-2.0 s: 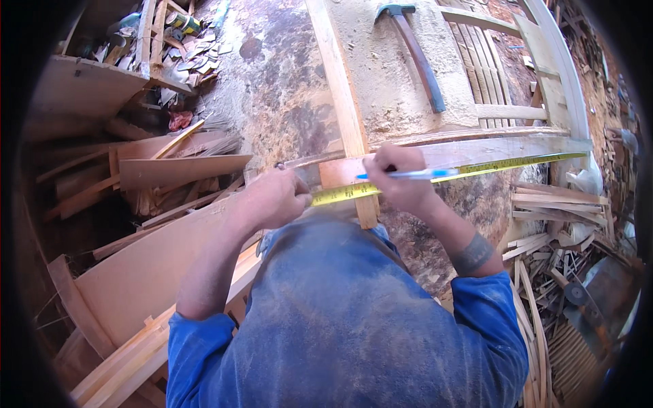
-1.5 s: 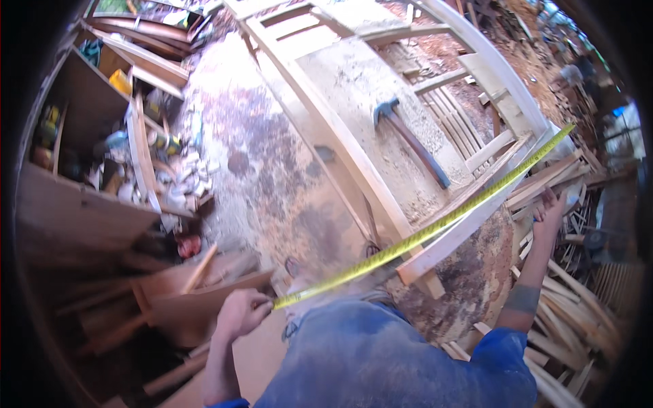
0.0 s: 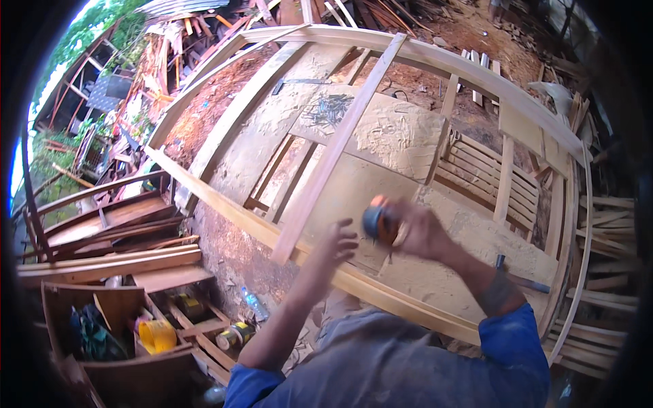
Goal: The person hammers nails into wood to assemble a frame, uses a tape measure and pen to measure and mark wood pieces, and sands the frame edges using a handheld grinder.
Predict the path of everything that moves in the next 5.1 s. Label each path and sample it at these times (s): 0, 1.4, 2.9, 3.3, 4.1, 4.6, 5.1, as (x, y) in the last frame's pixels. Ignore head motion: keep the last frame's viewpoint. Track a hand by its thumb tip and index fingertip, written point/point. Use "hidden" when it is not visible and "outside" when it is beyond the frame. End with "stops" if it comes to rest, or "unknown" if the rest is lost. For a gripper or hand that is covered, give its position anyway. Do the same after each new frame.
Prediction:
orange and black tape measure: (380, 221) (383, 131) stops
wooden-handled claw hammer: (522, 280) (522, 280) (523, 275) (499, 278) (401, 259) (314, 251) (320, 244)
left hand: (330, 226)/(354, 224) (308, 115)/(309, 102) (406, 291)/(401, 291) (326, 257)/(329, 254) (276, 248)/(276, 243) (279, 251)/(278, 242) (281, 251)/(279, 244)
right hand: (381, 245)/(379, 201) (491, 280)/(492, 281) (528, 285)/(534, 271) (501, 285)/(501, 287) (411, 277)/(414, 273) (333, 265)/(333, 253) (336, 258)/(340, 246)

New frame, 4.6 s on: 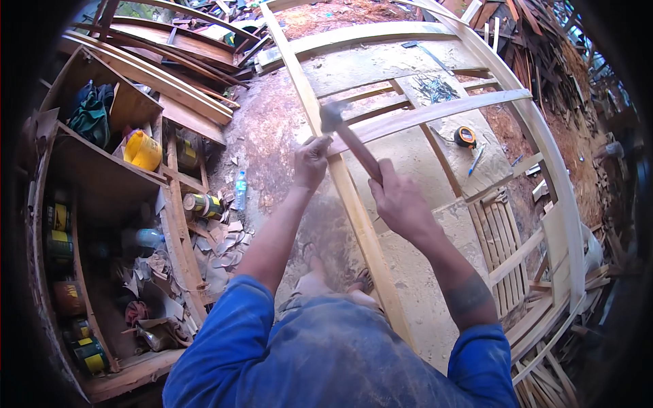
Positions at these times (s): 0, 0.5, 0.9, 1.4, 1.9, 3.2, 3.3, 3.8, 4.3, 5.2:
wooden-handled claw hammer: (365, 160) (373, 160) (423, 228) (408, 233) (390, 187) (378, 153) (420, 74) (517, 93) (549, 97) (361, 173)
left hand: (324, 146)/(330, 139) (325, 148)/(328, 141) (307, 145)/(311, 154) (306, 139)/(310, 152) (309, 143)/(312, 155) (317, 141)/(320, 154) (307, 145)/(312, 158) (309, 144)/(314, 159) (274, 281)/(271, 283) (271, 280)/(278, 277)
right hand: (374, 180)/(381, 172) (379, 179)/(388, 173) (420, 232)/(416, 235) (403, 236)/(402, 240) (392, 201)/(396, 193) (383, 166)/(393, 158) (405, 126)/(416, 123) (469, 110)/(466, 123) (501, 111)/(503, 114) (372, 199)/(381, 190)

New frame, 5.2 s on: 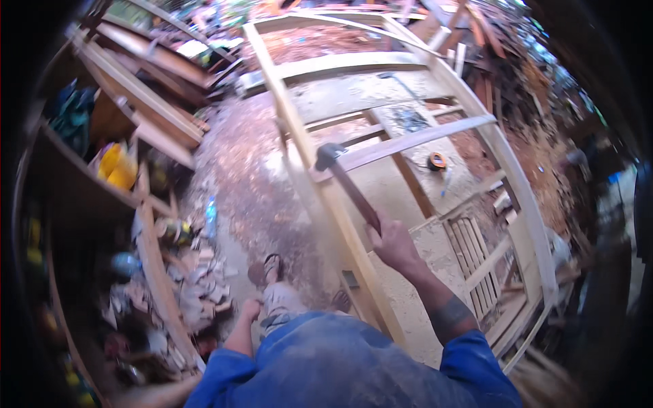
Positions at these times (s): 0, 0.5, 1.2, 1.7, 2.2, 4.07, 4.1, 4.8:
wooden-handled claw hammer: (359, 200) (485, 179) (346, 271) outside outside outside outside outside
left hand: (256, 307)/(262, 304) (233, 255)/(236, 253) (253, 255)/(258, 254) (316, 318)/(319, 317) outside outside outside outside
right hand: (369, 223)/(376, 215) (422, 219)/(436, 214) (332, 301)/(343, 303) outside outside outside outside outside

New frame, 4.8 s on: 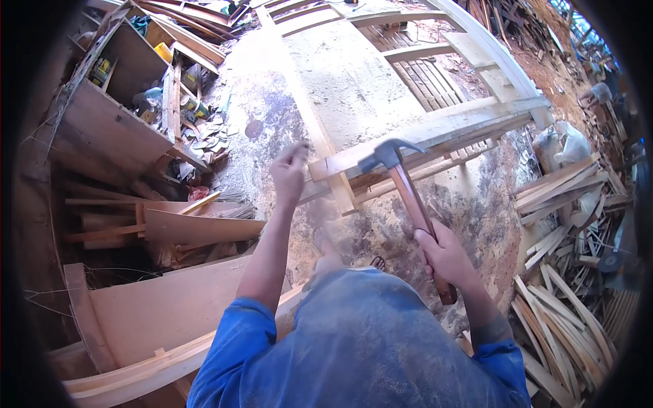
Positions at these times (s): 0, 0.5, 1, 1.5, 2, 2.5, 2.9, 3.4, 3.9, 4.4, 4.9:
wooden-handled claw hammer: (414, 209) (390, 235) (396, 232) (409, 234) (400, 232) (394, 234) (403, 206) (387, 141) (389, 188) stops
left hand: (303, 150)/(307, 145) (328, 140)/(309, 132) (326, 147)/(308, 132) (327, 147)/(309, 132) (328, 146)/(310, 131) (328, 148)/(312, 130) (326, 147)/(308, 132) (329, 146)/(308, 135) (339, 142)/(319, 132) (300, 134)/(317, 138) (295, 142)/(311, 138)
right hand: (421, 228)/(419, 231) (388, 239)/(387, 249) (394, 233)/(390, 244) (407, 233)/(403, 245) (396, 236)/(396, 244) (392, 238)/(392, 247) (403, 237)/(402, 231) (388, 186)/(400, 176) (395, 193)/(398, 192) (388, 207)/(396, 200) (391, 210)/(397, 204)

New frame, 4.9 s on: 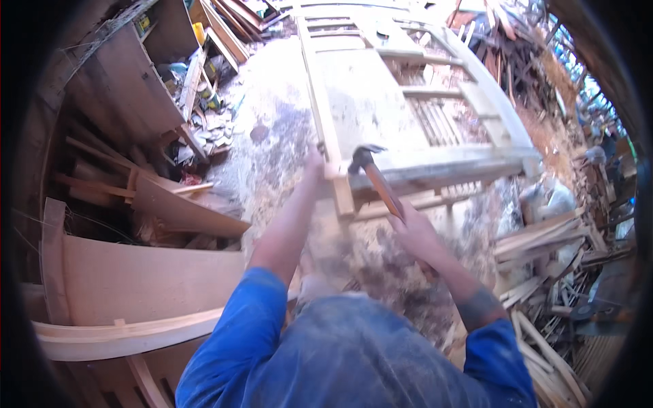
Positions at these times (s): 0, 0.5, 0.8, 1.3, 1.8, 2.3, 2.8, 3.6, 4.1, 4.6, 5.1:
wooden-handled claw hammer: (391, 202) (384, 199) (386, 196) (369, 117) (357, 81) hidden hidden (358, 75) stops
braced rectangular wooden frame: (377, 26) (377, 26) (377, 26) (377, 26) (377, 26) (377, 26) (377, 26) (377, 26) outside (371, 5) outside
left hand: (307, 146)/(321, 147) (303, 141)/(318, 148) (240, 208)/(242, 218) (229, 194)/(229, 202) (207, 151)/(207, 159) (224, 104)/(222, 110) (234, 34)/(235, 38) (253, 7)/(254, 10) outside outside outside
right hand: (393, 214)/(397, 212) (389, 213)/(397, 211) (376, 219)/(385, 218) (381, 123)/(380, 135) (368, 81)/(374, 82) (286, 1)/outside outside (288, 2)/(286, 2) (288, 6)/(291, 6) (271, 10)/(276, 12) outside/(278, 2)

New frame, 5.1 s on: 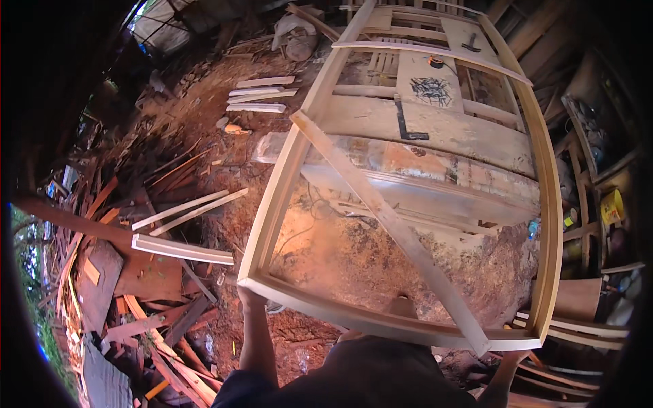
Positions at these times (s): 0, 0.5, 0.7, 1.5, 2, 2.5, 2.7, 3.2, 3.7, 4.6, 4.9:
braced rectangular wooden frame: (428, 76) (423, 48) (418, 35) (450, 57) stops
orange handheld grinder: (234, 129) (234, 129) (234, 129) (234, 129) (234, 129) (234, 129) (234, 129) (234, 129) (237, 130) (213, 85) (215, 88)
left hand: (241, 275)/(252, 265) (245, 243)/(260, 232) (264, 206)/(276, 197) (277, 214)/(291, 214) (226, 221)/(233, 219) (205, 168)/(207, 170) (200, 142)/(200, 142) (218, 139)/(219, 141) (211, 130)/(211, 133) (214, 104)/(213, 99) (214, 110)/(216, 114)
right hand: (535, 337)/(530, 326) (548, 298)/(543, 289) (552, 253)/(545, 248) (407, 248)/(407, 251) (224, 182)/(229, 184) (237, 128)/(241, 133) (249, 119)/(252, 124) (249, 131)/(254, 131) (255, 138)/(258, 135) (211, 95)/(219, 94) (195, 96)/(202, 93)

